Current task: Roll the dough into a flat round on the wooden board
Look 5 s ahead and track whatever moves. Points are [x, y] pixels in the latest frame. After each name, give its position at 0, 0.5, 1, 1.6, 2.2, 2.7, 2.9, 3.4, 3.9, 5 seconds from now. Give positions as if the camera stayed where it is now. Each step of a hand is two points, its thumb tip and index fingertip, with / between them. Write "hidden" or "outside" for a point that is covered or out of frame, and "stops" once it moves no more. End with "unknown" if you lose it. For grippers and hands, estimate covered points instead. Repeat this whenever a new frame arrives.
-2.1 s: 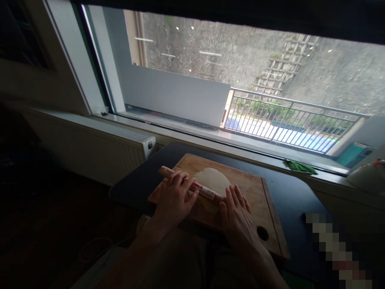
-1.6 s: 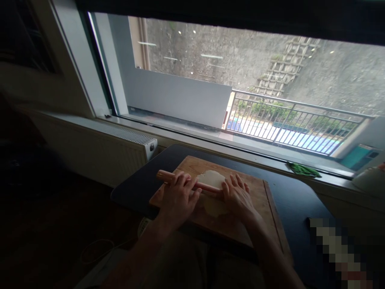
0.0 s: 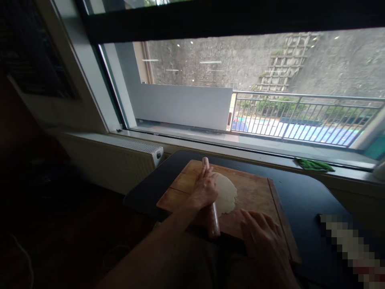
wooden rolling pin with red label: [210, 196] [223, 193] hidden hidden [201, 192] [205, 192] [205, 198] [211, 195] [205, 202] [209, 194]
left hand: [217, 182]/[220, 176] [236, 187]/[239, 184] unknown
right hand: [243, 225]/[238, 212] [262, 211]/[259, 200] [262, 213]/[260, 201] [263, 214]/[260, 201] [262, 213]/[260, 201] [240, 179]/[226, 170] [229, 187]/[224, 185] [237, 192]/[235, 187] [228, 208]/[229, 196] [225, 215]/[218, 201]

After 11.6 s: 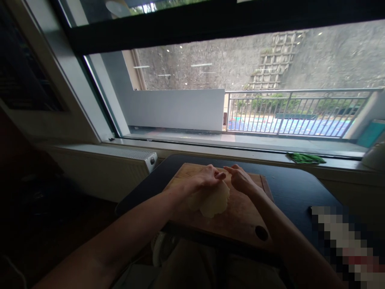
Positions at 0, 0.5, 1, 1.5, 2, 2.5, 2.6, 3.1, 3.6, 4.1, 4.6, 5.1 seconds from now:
wooden rolling pin with red label: [196, 184] [188, 189] [190, 188] [190, 191] [192, 186] [191, 196] [190, 195] [191, 195] [189, 195] [190, 193] stops
left hand: [226, 175]/[219, 181] [217, 180]/[209, 185] [204, 188]/[204, 183] [202, 193]/[204, 186] [199, 185]/[198, 180] [185, 199]/[194, 189] [185, 198]/[194, 188] [184, 200]/[195, 189] [189, 196]/[196, 190] [191, 191]/[197, 187] [196, 184]/[199, 186] [195, 182]/[196, 185]
right hand: [233, 174]/[224, 168] [221, 174]/[222, 172] [224, 173]/[222, 173] [223, 177]/[222, 171] [220, 173]/[222, 168] [219, 171]/[221, 167] [218, 170]/[220, 165] [222, 180]/[223, 175] [214, 200]/[217, 190] [209, 204]/[213, 193] [212, 195]/[216, 185] [215, 183]/[218, 176]

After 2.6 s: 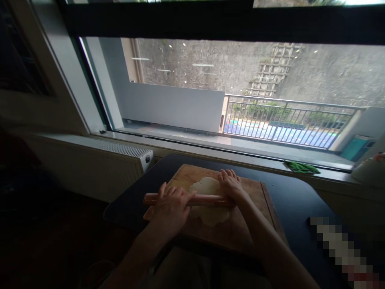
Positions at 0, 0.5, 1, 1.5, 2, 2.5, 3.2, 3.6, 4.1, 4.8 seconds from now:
wooden rolling pin with red label: [191, 200] [193, 201] [191, 201] [193, 199] [195, 196] [193, 197] [188, 198] [187, 204] [190, 194] [190, 191]
left hand: [187, 205]/[197, 194] [186, 206]/[198, 195] [192, 202]/[199, 196] [194, 197]/[200, 192] [199, 190]/[202, 191] [198, 187]/[198, 190] [189, 203]/[188, 190] [191, 214]/[196, 198] [192, 184]/[193, 184] [196, 179]/[195, 179]
right hand: [221, 175]/[221, 170] [225, 186]/[225, 181] [218, 208]/[219, 196] [213, 213]/[216, 199] [216, 202]/[219, 191] [219, 189]/[220, 182] [218, 178]/[217, 175] [217, 208]/[218, 196] [211, 174]/[212, 171] [212, 167]/[212, 169]

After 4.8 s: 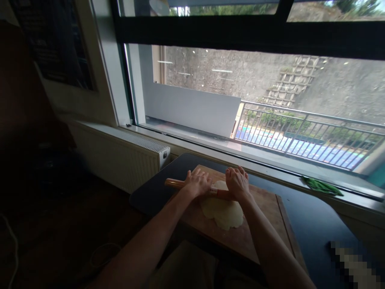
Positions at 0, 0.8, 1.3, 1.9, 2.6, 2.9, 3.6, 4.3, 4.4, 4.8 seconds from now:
wooden rolling pin with red label: [205, 190] [205, 190] [245, 200] [249, 203] [250, 206] [250, 201] [252, 201] [253, 203] [252, 202] [254, 217]
left hand: [212, 180]/[210, 179] [214, 177]/[213, 177] [234, 178]/[232, 178] [240, 183]/[235, 176] [241, 188]/[235, 177] [242, 178]/[236, 171] unknown
right hand: [228, 170]/[227, 172] [226, 176]/[226, 184] [268, 197]/[264, 200] [271, 203]/[266, 205] [271, 213]/[273, 204] [271, 200]/[268, 198] [271, 199]/[267, 199] [273, 200]/[267, 200] [272, 200]/[267, 200] [282, 238]/[273, 223]

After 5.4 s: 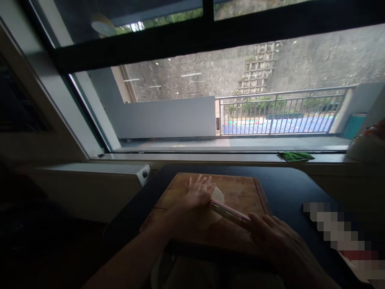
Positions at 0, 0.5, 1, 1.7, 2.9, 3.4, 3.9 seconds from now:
wooden rolling pin with red label: [230, 214] [230, 217] [236, 206] [237, 204] [226, 211] [235, 204] [233, 203]
left hand: [214, 184]/[213, 178] [214, 184]/[212, 178] [222, 169]/[217, 167] [221, 167]/[216, 166] [200, 190]/[201, 182] [213, 174]/[212, 171] [211, 181]/[210, 178]
right hand: [257, 233]/[246, 219] [258, 236]/[245, 223] [260, 223]/[254, 215] [261, 220]/[253, 210] [259, 227]/[248, 211] [265, 223]/[254, 211] [265, 221]/[254, 210]

